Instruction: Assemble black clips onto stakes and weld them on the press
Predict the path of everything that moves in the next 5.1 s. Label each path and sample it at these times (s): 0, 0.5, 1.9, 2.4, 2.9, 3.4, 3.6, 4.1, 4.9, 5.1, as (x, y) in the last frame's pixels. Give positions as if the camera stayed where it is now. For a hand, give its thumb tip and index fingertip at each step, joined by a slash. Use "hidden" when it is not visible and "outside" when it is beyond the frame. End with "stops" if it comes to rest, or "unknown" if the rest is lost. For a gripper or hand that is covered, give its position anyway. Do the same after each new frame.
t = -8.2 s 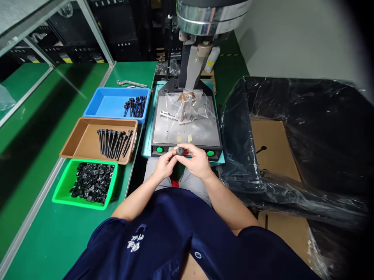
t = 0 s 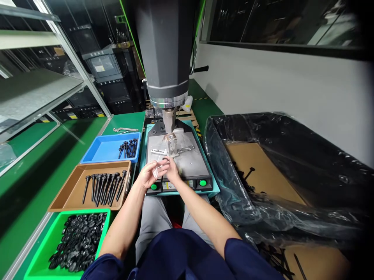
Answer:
black plastic stake: (163, 164) (171, 154) (169, 142) stops
small black clip: hidden (173, 150) (171, 136) (171, 137) (171, 137) (171, 137) (171, 137) (171, 137) hidden hidden
clear plastic film: (167, 154) (166, 153) (164, 150) (167, 150) (168, 150) (168, 151) (169, 151) (171, 147) stops
left hand: (157, 163)/(157, 164) (160, 164)/(158, 165) (160, 158)/(158, 161) (158, 164)/(157, 164) (154, 165)/(155, 165) (153, 167)/(154, 168) (153, 167)/(153, 168) (151, 168)/(151, 170) (153, 187)/(146, 179) (153, 187)/(146, 179)
right hand: (164, 162)/(162, 157) (172, 153)/(173, 146) (169, 138)/(171, 134) (176, 148)/(178, 141) (175, 155)/(175, 151) unknown

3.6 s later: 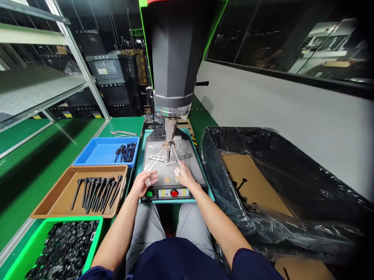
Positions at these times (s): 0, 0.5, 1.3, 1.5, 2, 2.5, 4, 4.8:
left hand: (152, 172)/(151, 174) (149, 173)/(148, 175) (149, 193)/(142, 185) (149, 193)/(142, 185) (150, 195)/(142, 185) (157, 176)/(151, 171) (158, 173)/(162, 167) (163, 160)/(166, 156)
right hand: (175, 173)/(173, 168) (193, 184)/(191, 181) (201, 193)/(206, 186) stops

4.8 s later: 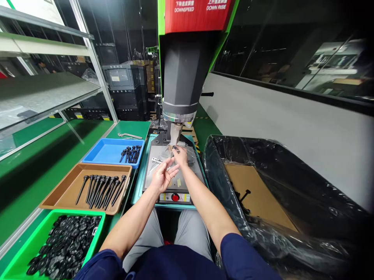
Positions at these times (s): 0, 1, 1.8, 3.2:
black plastic stake: (175, 152) (177, 197) (176, 201) (135, 203)
small black clip: (175, 148) (181, 185) (175, 199) (135, 189)
left hand: (167, 162)/(170, 159) (166, 174)/(169, 172) (175, 205)/(176, 203) (139, 204)/(137, 203)
right hand: (174, 149)/(173, 146) (181, 182)/(182, 184) (171, 203)/(175, 198) (171, 202)/(169, 194)

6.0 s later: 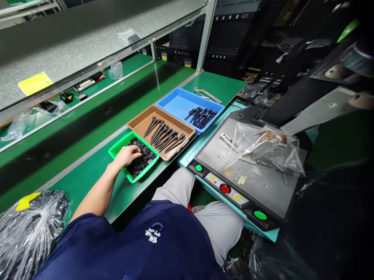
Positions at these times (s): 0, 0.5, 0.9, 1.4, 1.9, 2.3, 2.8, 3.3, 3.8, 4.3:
black plastic stake: hidden hidden hidden (234, 200) (235, 199) (236, 200) (242, 203) (235, 219) (241, 216) (247, 186)
small black clip: hidden (142, 150) (200, 166) (226, 178) (229, 178) (230, 179) (234, 181) (234, 198) (241, 196) (255, 175)
left hand: (141, 154)/(140, 154) (144, 147)/(145, 148) (197, 165)/(196, 162) (226, 178)/(227, 172) (230, 177)/(231, 172) (233, 178)/(233, 174) (237, 181)/(238, 178) (238, 209)/(244, 202) (230, 180)/(229, 179) (223, 161)/(226, 163)

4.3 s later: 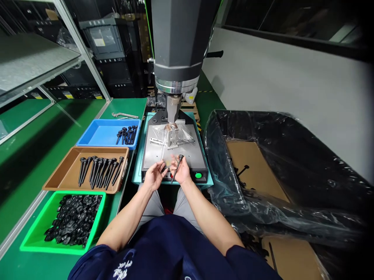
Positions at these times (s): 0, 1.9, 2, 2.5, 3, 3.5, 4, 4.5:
black plastic stake: (176, 169) (172, 147) (174, 142) (172, 132) stops
small black clip: (181, 157) hidden (175, 136) (173, 126) stops
left hand: (158, 162)/(161, 162) (164, 145)/(166, 146) (165, 146)/(167, 146) (170, 144)/(172, 144) (169, 143)/(172, 143) (172, 143)/(174, 143) (173, 152)/(174, 151) (170, 155)/(172, 153)
right hand: (183, 154)/(177, 157) (170, 142)/(170, 139) (172, 139)/(173, 135) (173, 127)/(173, 124) (174, 126)/(173, 124) (182, 124)/(182, 120) (182, 137)/(181, 136) (180, 142)/(180, 141)

